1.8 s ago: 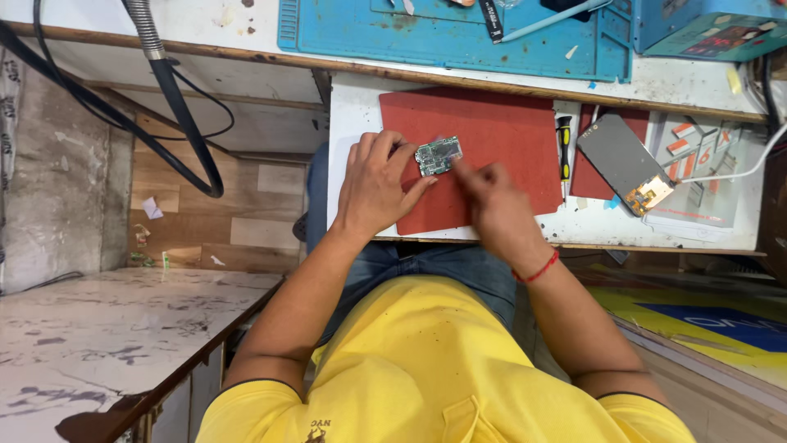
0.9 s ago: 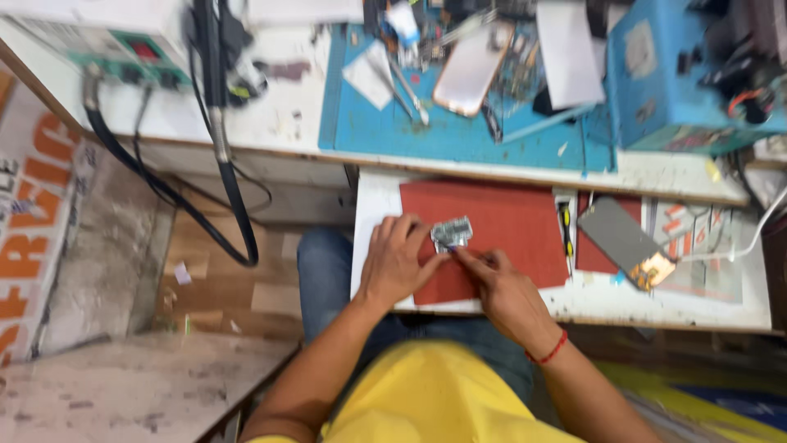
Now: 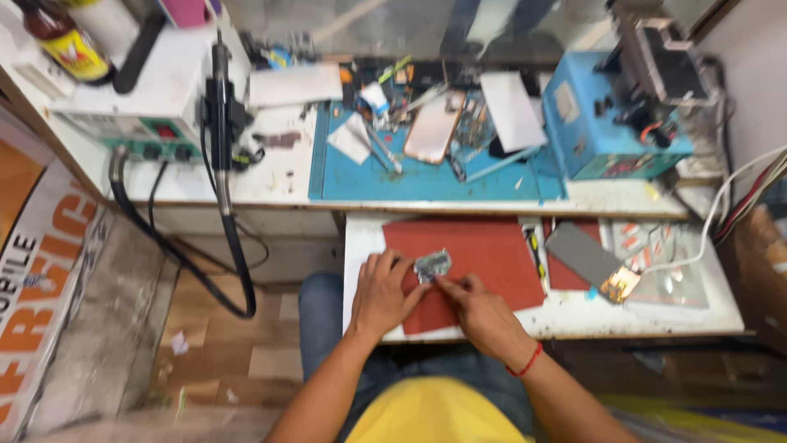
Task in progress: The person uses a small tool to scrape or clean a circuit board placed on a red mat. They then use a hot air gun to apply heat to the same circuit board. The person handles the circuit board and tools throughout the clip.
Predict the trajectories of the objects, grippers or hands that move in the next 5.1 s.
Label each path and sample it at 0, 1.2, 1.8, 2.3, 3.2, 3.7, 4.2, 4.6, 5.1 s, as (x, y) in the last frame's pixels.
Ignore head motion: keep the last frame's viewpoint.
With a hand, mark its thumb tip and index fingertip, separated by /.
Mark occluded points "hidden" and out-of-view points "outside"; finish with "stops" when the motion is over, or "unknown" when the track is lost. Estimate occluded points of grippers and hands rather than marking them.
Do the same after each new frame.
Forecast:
small purple cleaning brush: (432, 277) (440, 268) (449, 261) (446, 243) (441, 252) (431, 261) (427, 260) (437, 247) (429, 255)
small green circuit board: (433, 265) (435, 257) (435, 254) (430, 249) stops
left hand: (427, 285)/(414, 260) (429, 278)/(415, 252) (431, 277)/(417, 249) (426, 269)/(412, 244) stops
right hand: (461, 300)/(440, 275) (472, 295)/(445, 265) (476, 287)/(448, 255) (472, 277)/(450, 248) (460, 284)/(442, 251) (458, 289)/(435, 260) (462, 285)/(435, 258) (469, 285)/(441, 251) (460, 283)/(434, 257)

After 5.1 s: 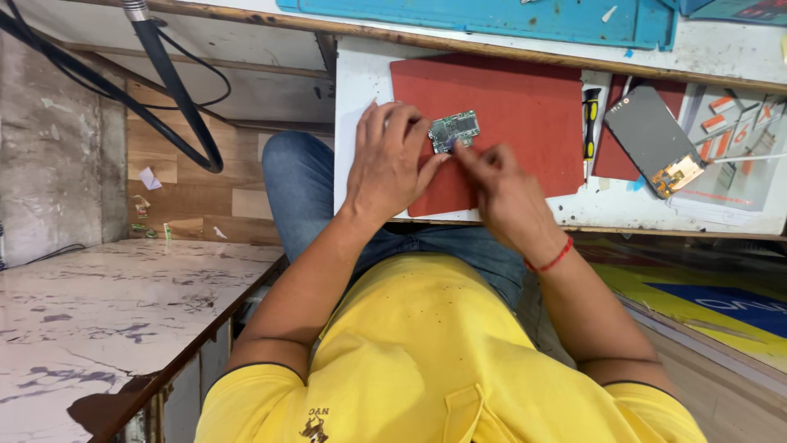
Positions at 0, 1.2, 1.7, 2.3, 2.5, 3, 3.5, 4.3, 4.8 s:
small purple cleaning brush: (451, 143) (456, 147) (474, 131) (450, 150) (459, 144) (450, 147) (455, 146) (481, 113) (471, 122)
right hand: (486, 182)/(458, 145) (494, 185)/(466, 150) (502, 175)/(478, 138) (480, 184)/(459, 145) (495, 188)/(466, 145) (482, 185)/(455, 142) (495, 184)/(467, 145) (501, 166)/(488, 125) (499, 169)/(477, 129)

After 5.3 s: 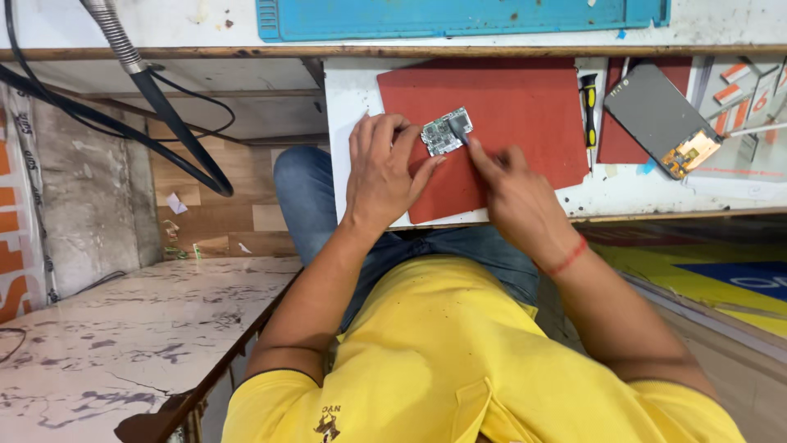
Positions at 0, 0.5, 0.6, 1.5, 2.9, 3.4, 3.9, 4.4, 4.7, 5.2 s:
small purple cleaning brush: (464, 137) (456, 127) (460, 133) (462, 124) (441, 160) (445, 158) (450, 154) (448, 147) (464, 132) (457, 120)
left hand: (440, 158)/(419, 128) (443, 159)/(422, 130) (442, 159)/(422, 127) (443, 161)/(419, 125) (438, 169)/(421, 134) (440, 174)/(422, 138) (439, 171)/(420, 138) (447, 184)/(399, 115) (424, 216)/(358, 146) (422, 204)/(370, 134)
right hand: (496, 177)/(469, 133) (495, 174)/(471, 136) (497, 178)/(469, 137) (496, 164)/(470, 130) (485, 188)/(449, 149) (483, 191)/(452, 152) (491, 189)/(458, 150) (478, 183)/(452, 144) (487, 165)/(465, 130) (481, 161)/(462, 129)

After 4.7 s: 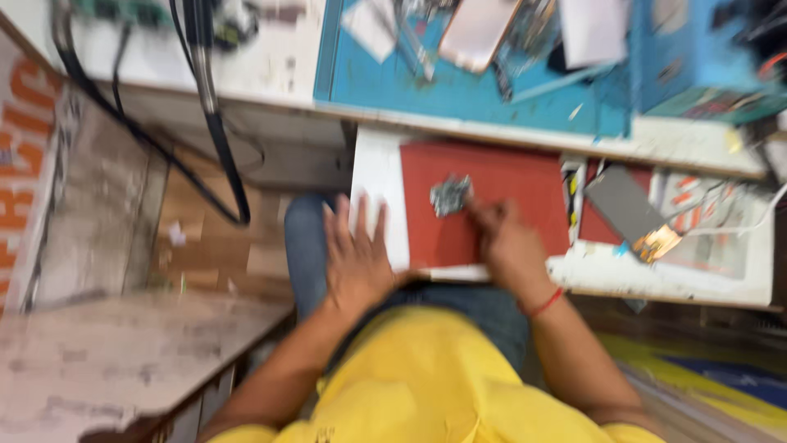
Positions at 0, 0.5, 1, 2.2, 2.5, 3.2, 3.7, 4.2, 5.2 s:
small purple cleaning brush: (465, 201) (460, 190) (453, 188) (453, 177) (449, 177) (443, 204) (444, 200) (450, 221) (462, 204)
small green circuit board: (450, 196) (450, 196) (437, 191) (438, 193) (439, 190) (447, 192) (447, 190) (443, 211) (448, 208)
left hand: (425, 268)/(376, 202) (425, 257)/(387, 193) (430, 217)/(418, 186) (435, 217)/(419, 186) (435, 217)/(421, 185) (439, 217)/(421, 187) (435, 223)/(423, 187) (436, 238)/(420, 202) (442, 233)/(426, 202)
right hand: (483, 230)/(466, 199) (478, 226)/(464, 197) (478, 228)/(459, 195) (473, 221)/(459, 188) (471, 222)/(460, 194) (476, 235)/(452, 204) (479, 240)/(452, 207) (478, 251)/(458, 220) (484, 241)/(465, 210)

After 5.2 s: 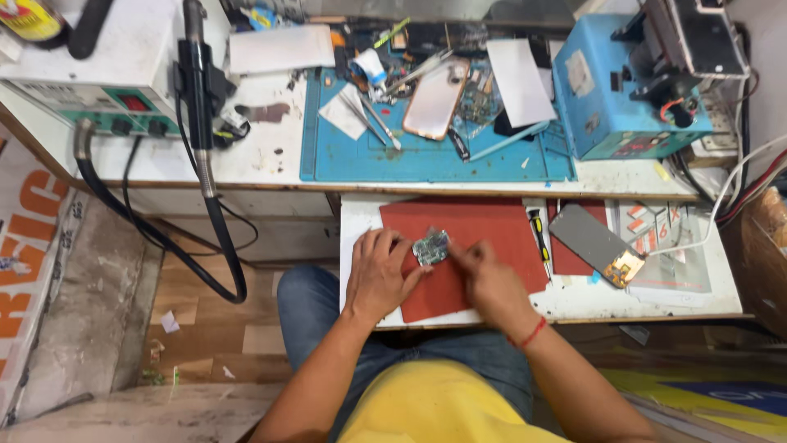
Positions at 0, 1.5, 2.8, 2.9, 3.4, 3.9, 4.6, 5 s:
small purple cleaning brush: (444, 244) (449, 234) (433, 245) (435, 237) (441, 232) (446, 220) (431, 238) (430, 238)
left hand: (428, 272)/(411, 245) (430, 268)/(410, 238) (425, 258)/(407, 230) (425, 258)/(407, 230) (427, 258)/(408, 229) (428, 258)/(409, 228) (427, 258)/(404, 217) (428, 257)/(407, 218)
right hand: (469, 276)/(448, 249) (477, 267)/(453, 240) (465, 269)/(435, 243) (466, 266)/(437, 240) (470, 264)/(446, 238) (466, 251)/(449, 226) (456, 270)/(435, 242) (459, 274)/(439, 243)

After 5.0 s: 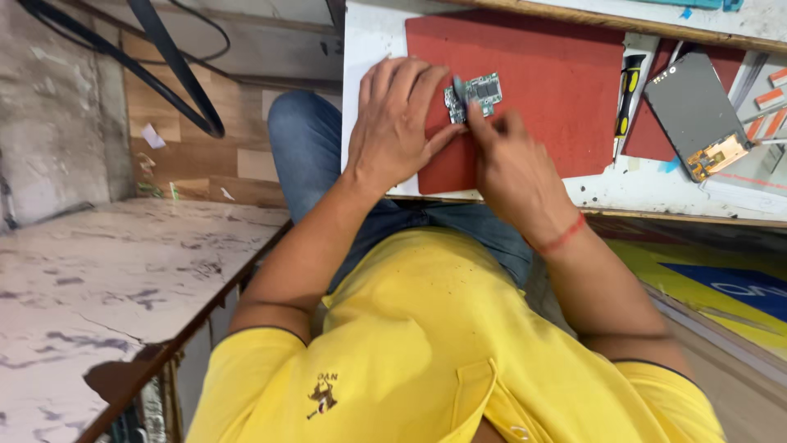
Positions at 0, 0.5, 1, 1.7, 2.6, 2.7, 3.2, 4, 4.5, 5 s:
small purple cleaning brush: (466, 102) (475, 97) (486, 79) (499, 71) (495, 86) (470, 118) (497, 113) (505, 82) (489, 115) (488, 101)
left hand: (460, 130)/(441, 67) (460, 132)/(444, 76) (456, 122)/(445, 76) (457, 125)/(442, 77) (460, 131)/(442, 85) (460, 129)/(443, 81) (460, 128)/(442, 78) (463, 127)/(443, 85) (464, 127)/(444, 81) (465, 126)/(445, 79)
right hand: (495, 157)/(478, 111) (496, 148)/(478, 107) (511, 128)/(490, 91) (528, 121)/(504, 80) (516, 135)/(497, 94) (502, 155)/(480, 114) (519, 148)/(499, 106) (517, 132)/(514, 96) (508, 142)/(491, 102) (513, 149)/(494, 107)

